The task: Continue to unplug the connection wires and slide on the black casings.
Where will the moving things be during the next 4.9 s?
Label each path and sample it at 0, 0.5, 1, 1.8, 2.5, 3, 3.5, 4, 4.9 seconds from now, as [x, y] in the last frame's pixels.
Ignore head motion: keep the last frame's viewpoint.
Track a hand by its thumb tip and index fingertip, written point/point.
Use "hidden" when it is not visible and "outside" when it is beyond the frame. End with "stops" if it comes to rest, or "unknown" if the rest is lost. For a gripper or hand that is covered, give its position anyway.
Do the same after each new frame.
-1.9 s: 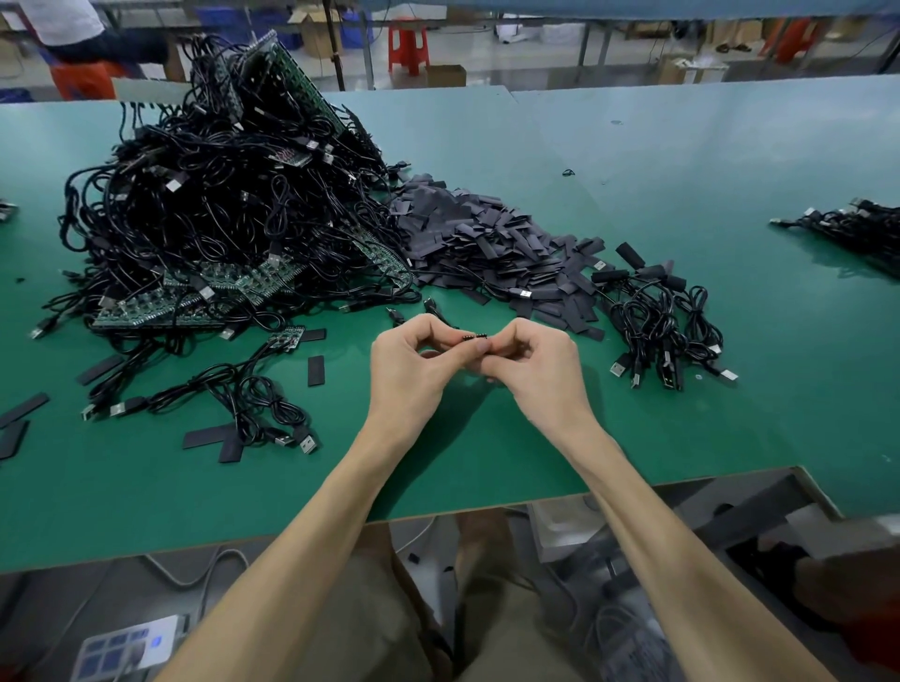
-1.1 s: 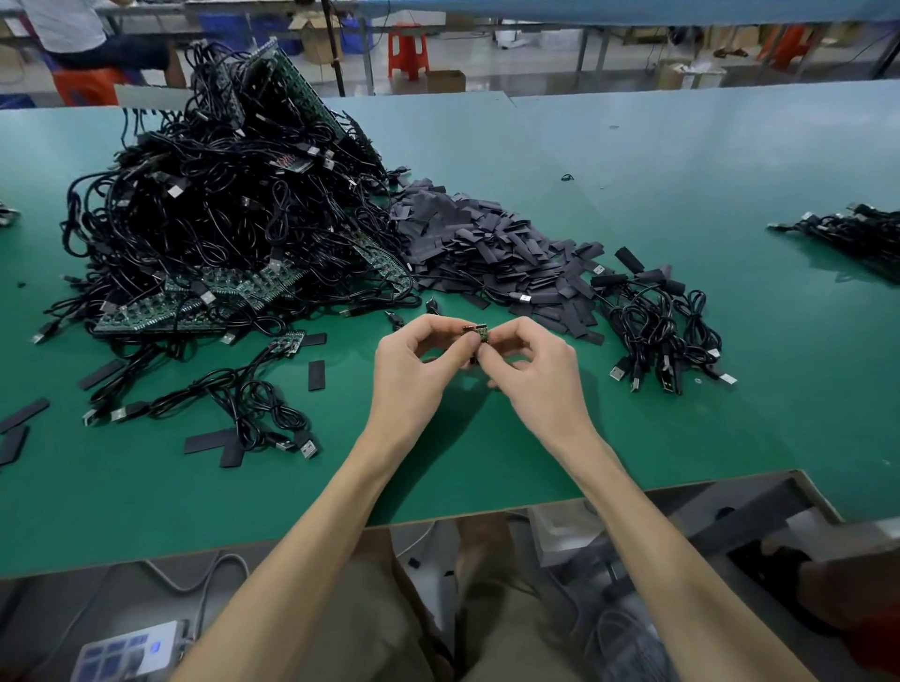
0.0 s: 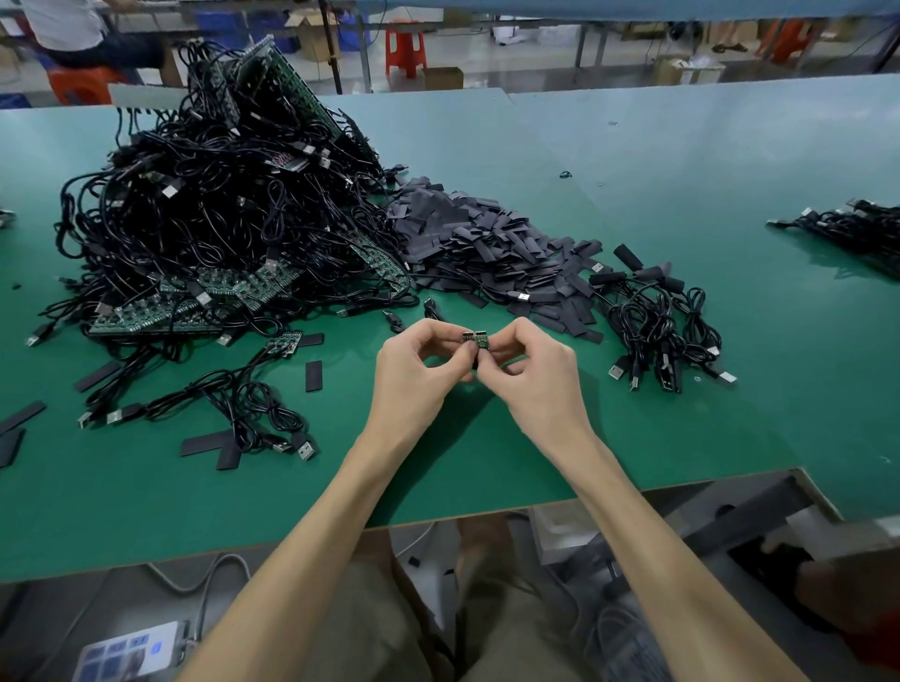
black USB cable with small circuit board: [475, 339] [478, 338] [477, 342] [510, 337] [536, 354] [531, 358] [516, 342] [503, 349] [499, 353]
flat black casing sleeve: hidden hidden hidden hidden hidden hidden [512, 322] [482, 302] [483, 303]
left hand: [472, 349]/[469, 344] [474, 347]/[473, 337] [475, 350]/[471, 350] [473, 366]/[500, 352] [524, 298]/[513, 299] [506, 294]/[503, 292] [513, 337]/[502, 342] [489, 316]/[492, 303] [489, 317]/[492, 305]
right hand: [480, 355]/[490, 359] [481, 354]/[494, 361] [482, 357]/[498, 365] [578, 306]/[575, 305] [597, 310]/[585, 306] [586, 313]/[572, 311] [535, 316]/[522, 310] [527, 318]/[525, 323] [512, 326]/[514, 336]

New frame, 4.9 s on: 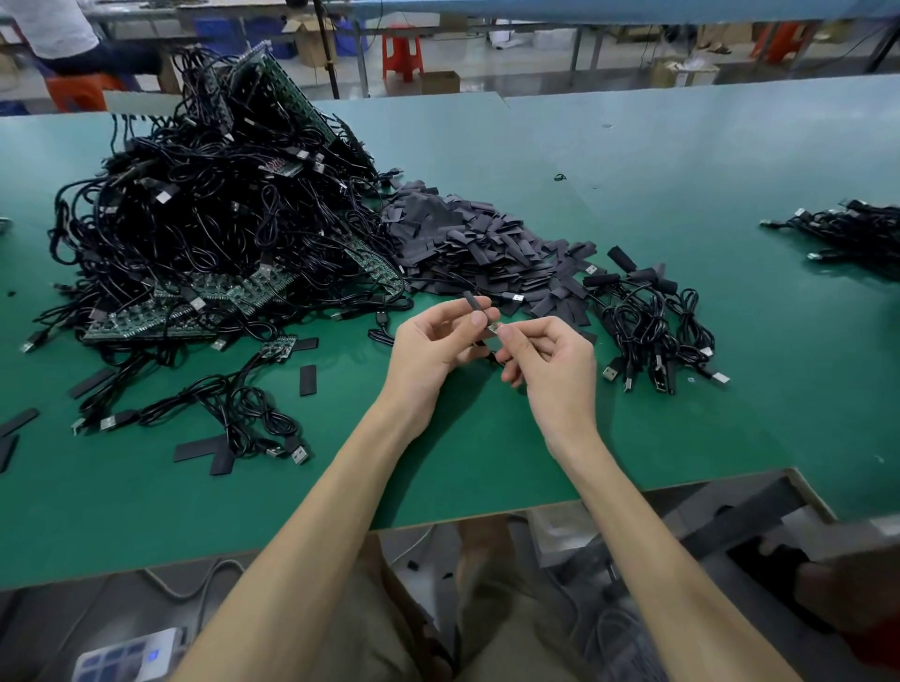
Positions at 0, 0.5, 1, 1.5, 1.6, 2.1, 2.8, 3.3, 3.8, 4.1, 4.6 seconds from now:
black USB cable with small circuit board: [492, 354] [495, 356] [487, 345] [484, 348] [483, 348] [480, 352] [489, 355] [489, 349] [509, 378] [506, 382] [507, 388]
flat black casing sleeve: [475, 305] [478, 307] [476, 316] [472, 316] [470, 316] [464, 316] [473, 317] [461, 314] [542, 313] [538, 311] [533, 319]
left hand: [481, 319]/[485, 307] [483, 317]/[489, 302] [468, 302]/[479, 279] [469, 306]/[482, 298] [472, 309]/[482, 302] [469, 306]/[474, 304] [485, 315]/[486, 310] [462, 305]/[470, 299] [488, 313]/[499, 310] [520, 358]/[519, 340] [527, 360]/[522, 363]
right hand: [505, 327]/[507, 337] [495, 323]/[504, 326] [493, 329]/[482, 342] [486, 332]/[476, 344] [486, 333]/[476, 346] [481, 339]/[478, 343] [484, 340]/[482, 351] [467, 358]/[479, 334] [535, 310]/[515, 319] [527, 310]/[518, 317] [518, 316]/[519, 313]

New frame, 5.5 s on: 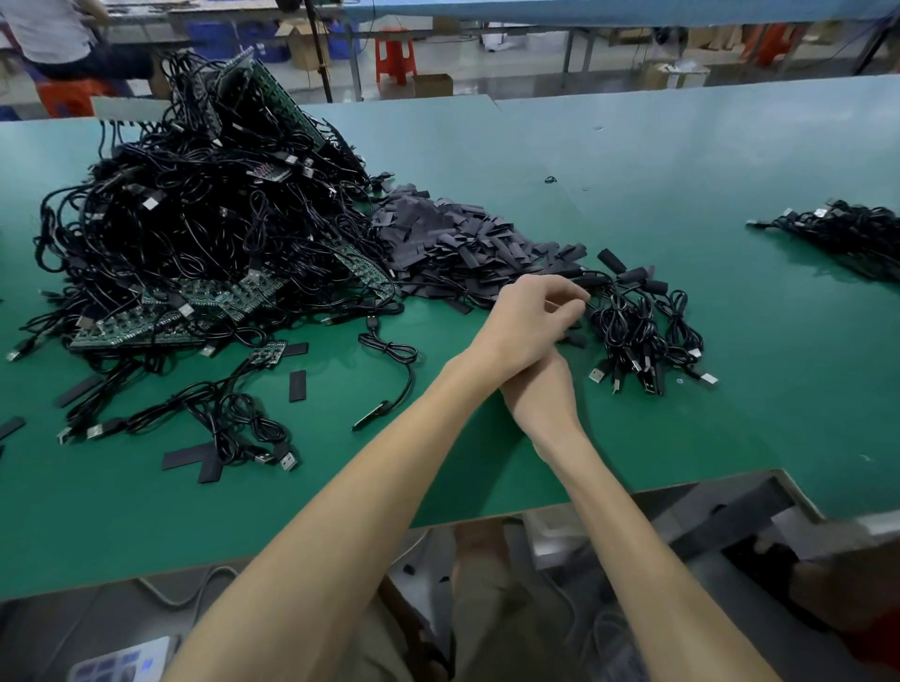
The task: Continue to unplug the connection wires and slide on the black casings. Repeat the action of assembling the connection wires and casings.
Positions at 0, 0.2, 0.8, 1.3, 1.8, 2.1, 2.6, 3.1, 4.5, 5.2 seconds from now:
black USB cable with small circuit board: [399, 356] [399, 356] [423, 348] [439, 331] [448, 334] [425, 353] [386, 387] stops
left hand: [571, 307]/[583, 303] [487, 321]/[505, 312] [450, 347]/[428, 341] [455, 320]/[426, 345] [434, 332]/[444, 330] [479, 350]/[481, 329] [462, 341]/[462, 347] [461, 340]/[461, 346] [443, 334]/[444, 365] [447, 325]/[447, 364]
right hand: [503, 365]/[496, 359] [497, 349]/[488, 345] [482, 347]/[477, 346] [498, 322]/[483, 326] [509, 328]/[516, 328] [504, 336]/[508, 333] [490, 346]/[531, 311] [496, 355]/[499, 338] [504, 331]/[498, 329] [483, 342]/[476, 322]

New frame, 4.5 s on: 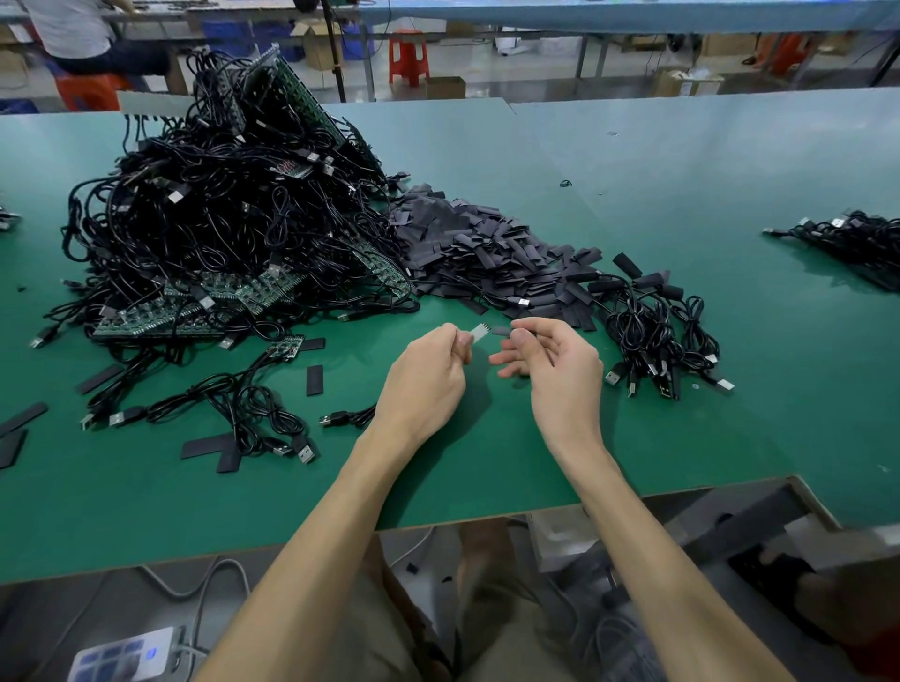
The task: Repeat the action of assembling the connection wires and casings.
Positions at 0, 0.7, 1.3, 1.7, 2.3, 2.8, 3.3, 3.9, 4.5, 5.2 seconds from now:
black USB cable with small circuit board: [401, 385] [398, 385] [383, 398] [380, 398] [393, 394] [416, 375] [407, 383] [404, 385] [434, 368] [439, 353]
flat black casing sleeve: [509, 332] [500, 338] [508, 342] [502, 345] [499, 350] [516, 347] [500, 353] [494, 357] [516, 342] [519, 330]
left hand: [458, 334]/[458, 365] [464, 326]/[462, 365] [447, 341]/[443, 372] [437, 347]/[440, 367] [468, 343]/[471, 358] [475, 345]/[483, 338] [466, 344]/[467, 353] [452, 336]/[454, 352] [488, 353]/[487, 343] [475, 346]/[480, 351]
right hand: [520, 333]/[514, 330] [498, 343]/[492, 324] [497, 345]/[495, 335] [493, 349]/[489, 339] [492, 354]/[482, 350] [506, 348]/[501, 341] [486, 359]/[483, 349] [478, 357]/[477, 359] [525, 324]/[511, 340] [509, 326]/[500, 329]

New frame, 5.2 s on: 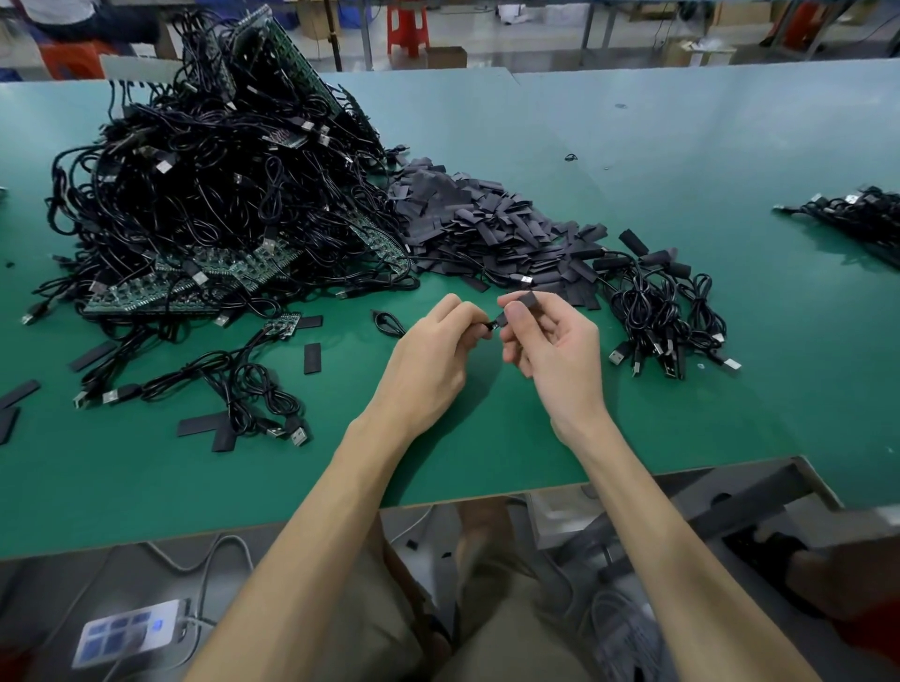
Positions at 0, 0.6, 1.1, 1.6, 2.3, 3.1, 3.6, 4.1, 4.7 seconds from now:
right hand: [511, 304]/[502, 307] [506, 310]/[504, 312] [504, 315]/[503, 315] [497, 321]/[498, 316] [490, 320]/[495, 324] [499, 315]/[500, 318] [512, 303]/[506, 314] [501, 317]/[507, 312] [495, 323]/[503, 313]

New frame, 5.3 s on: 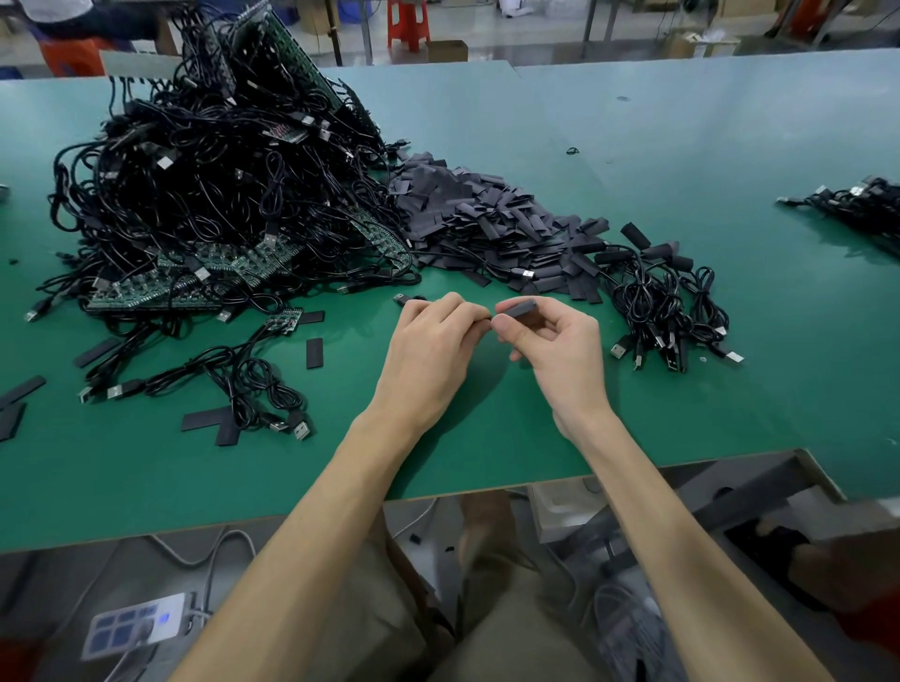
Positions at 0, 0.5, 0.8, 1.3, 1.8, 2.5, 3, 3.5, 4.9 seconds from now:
black USB cable with small circuit board: [444, 315] [447, 313] [447, 313] [446, 315] [447, 321] [447, 324] [441, 326] [440, 328] [504, 337]
flat black casing sleeve: [517, 309] [518, 306] [517, 306] [517, 305] [522, 302] [519, 305] [517, 306] [516, 307] [582, 295]
left hand: [480, 320]/[477, 321] [481, 317]/[480, 318] [479, 316]/[482, 316] [477, 317]/[481, 321] [485, 314]/[480, 321] [485, 316]/[479, 323] [478, 317]/[477, 324] [478, 316]/[475, 323] [485, 341]/[496, 316]
right hand: [493, 322]/[498, 313] [497, 318]/[500, 309] [499, 315]/[501, 308] [501, 313]/[503, 307] [512, 304]/[502, 306] [517, 303]/[502, 307] [510, 305]/[500, 308] [505, 310]/[499, 310] [593, 285]/[564, 292]

